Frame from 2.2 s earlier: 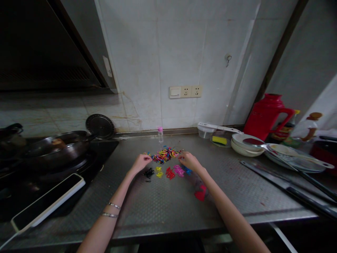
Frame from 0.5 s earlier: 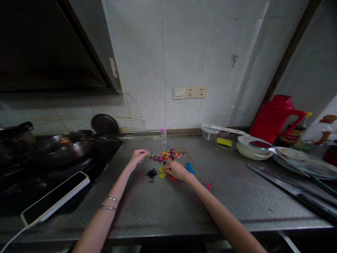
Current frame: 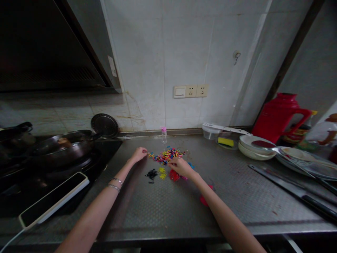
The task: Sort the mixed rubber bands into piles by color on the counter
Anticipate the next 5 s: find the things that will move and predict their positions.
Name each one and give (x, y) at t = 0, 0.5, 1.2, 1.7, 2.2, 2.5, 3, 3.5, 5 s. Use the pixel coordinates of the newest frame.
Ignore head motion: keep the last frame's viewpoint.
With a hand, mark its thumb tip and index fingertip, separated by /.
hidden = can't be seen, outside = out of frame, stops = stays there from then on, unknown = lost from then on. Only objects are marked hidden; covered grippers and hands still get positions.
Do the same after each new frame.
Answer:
red rubber band: hidden (149, 154) (175, 163) hidden hidden hidden hidden hidden hidden
blue rubber band: hidden hidden hidden hidden hidden (181, 155) (180, 155) (183, 152) (189, 165)
left hand: (147, 154)/(148, 153) (149, 153)/(149, 154) (175, 163)/(177, 164) (170, 163)/(174, 160) (155, 157)/(157, 155) stops
right hand: (169, 165)/(169, 167) (173, 162)/(172, 165) (182, 157)/(181, 159) (185, 157)/(184, 158) (184, 156)/(182, 155) (181, 155)/(182, 156) (182, 156)/(180, 157) (185, 153)/(182, 153) (190, 167)/(186, 167)

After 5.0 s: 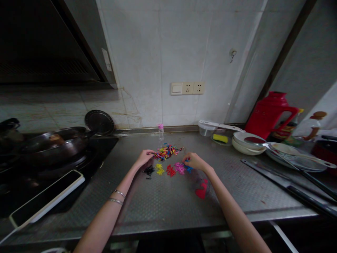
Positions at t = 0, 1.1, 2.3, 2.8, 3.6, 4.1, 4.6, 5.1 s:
pink rubber band: hidden hidden hidden hidden (155, 154) (155, 153) (179, 165) (178, 163)
left hand: (153, 155)/(155, 153) (153, 155)/(155, 153) (153, 158)/(155, 159) (155, 155)/(155, 157) (154, 155)/(155, 155) (155, 153)/(157, 153) (178, 165)/(180, 165) (175, 164)/(179, 163)

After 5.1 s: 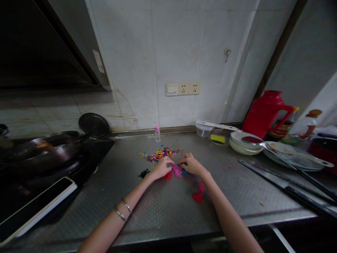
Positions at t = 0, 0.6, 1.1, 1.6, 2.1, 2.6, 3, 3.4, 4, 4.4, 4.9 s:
pink rubber band: hidden hidden hidden (175, 152) (175, 152) (175, 165) hidden hidden hidden hidden hidden
red rubber band: hidden hidden hidden hidden hidden hidden hidden hidden hidden (152, 159) (161, 162)
left hand: (171, 167)/(175, 166) (150, 155)/(152, 154) (144, 155)/(146, 154) (145, 156)/(147, 155) (145, 156)/(148, 155) (148, 157)/(150, 156) (156, 161)/(158, 158) (155, 160)/(156, 161) (153, 160)/(154, 159) (150, 161)/(152, 161) (159, 162)/(161, 163)
right hand: (183, 165)/(179, 165) (185, 161)/(182, 161) (181, 155)/(176, 154) (177, 155)/(173, 153) (178, 154)/(175, 152) (179, 166)/(175, 165) (182, 161)/(178, 162) stops

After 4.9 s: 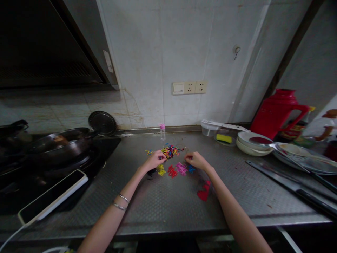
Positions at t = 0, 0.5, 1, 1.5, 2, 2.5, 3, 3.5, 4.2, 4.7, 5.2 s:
red rubber band: hidden hidden (178, 153) (177, 152) (171, 164) hidden hidden hidden hidden hidden hidden
pink rubber band: hidden hidden hidden hidden hidden hidden hidden hidden (157, 154) (166, 157) (174, 159)
blue rubber band: hidden hidden hidden hidden hidden hidden hidden hidden hidden (170, 158) (182, 149)
left hand: (165, 159)/(166, 160) (169, 164)/(171, 164) (162, 156)/(164, 155) (161, 155)/(163, 155) (157, 157)/(159, 157) (157, 160)/(159, 161) (156, 154)/(157, 155) (158, 155)/(159, 156) (157, 154)/(158, 156) (166, 157)/(167, 159) (173, 160)/(174, 162)
right hand: (188, 159)/(185, 161) (187, 158)/(183, 158) (181, 155)/(177, 153) (182, 154)/(176, 153) (176, 164)/(170, 165) (179, 160)/(174, 161) (179, 159)/(174, 160) (178, 157)/(173, 155) (177, 158)/(172, 155) (170, 160)/(167, 157) (185, 150)/(183, 149)

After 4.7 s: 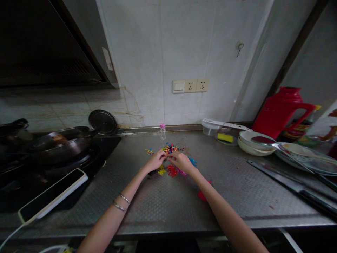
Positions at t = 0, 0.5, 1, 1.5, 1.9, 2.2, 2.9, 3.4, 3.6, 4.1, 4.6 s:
pink rubber band: (166, 157) (174, 159) (177, 162) hidden hidden hidden hidden hidden hidden hidden hidden
blue rubber band: (170, 157) (183, 148) (189, 155) hidden hidden hidden hidden hidden hidden hidden hidden
blue rubber band: hidden hidden hidden hidden hidden hidden (179, 144) (186, 149) (190, 156) hidden hidden
left hand: (166, 157)/(167, 159) (173, 159)/(174, 161) (176, 163)/(177, 163) (158, 150)/(159, 150) (151, 150)/(152, 149) (151, 151)/(153, 150) (152, 151)/(154, 151) (153, 153)/(155, 152) (154, 154)/(156, 154) (161, 159)/(162, 158) (164, 160)/(165, 160)
right hand: (170, 159)/(167, 156) (186, 149)/(183, 149) (193, 156)/(188, 155) (193, 153)/(188, 153) (191, 151)/(186, 150) (182, 146)/(179, 144) (180, 145)/(179, 144) (188, 151)/(185, 151) (192, 157)/(189, 158) (192, 155)/(189, 155) (192, 155)/(189, 154)

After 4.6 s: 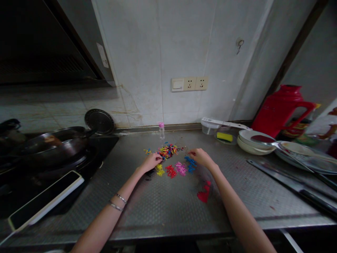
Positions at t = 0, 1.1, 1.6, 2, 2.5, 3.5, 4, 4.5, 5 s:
black rubber band: (162, 159) (146, 168) hidden hidden hidden hidden hidden hidden hidden
yellow rubber band: hidden hidden hidden (146, 152) (150, 151) (162, 163) hidden hidden hidden
pink rubber band: hidden hidden hidden hidden hidden hidden (179, 153) (180, 163) hidden
left hand: (162, 160)/(163, 161) (144, 168)/(147, 168) (145, 154)/(146, 152) (145, 153)/(146, 153) (149, 151)/(150, 152) (163, 163)/(164, 163) (157, 157)/(159, 159) (155, 158)/(156, 160) (158, 160)/(158, 161)
right hand: (191, 155)/(188, 154) (192, 156)/(188, 155) (192, 156)/(188, 155) (193, 155)/(189, 155) (192, 155)/(189, 155) (180, 154)/(178, 153) (182, 154)/(180, 154) (183, 163)/(179, 164) (188, 159)/(185, 158)

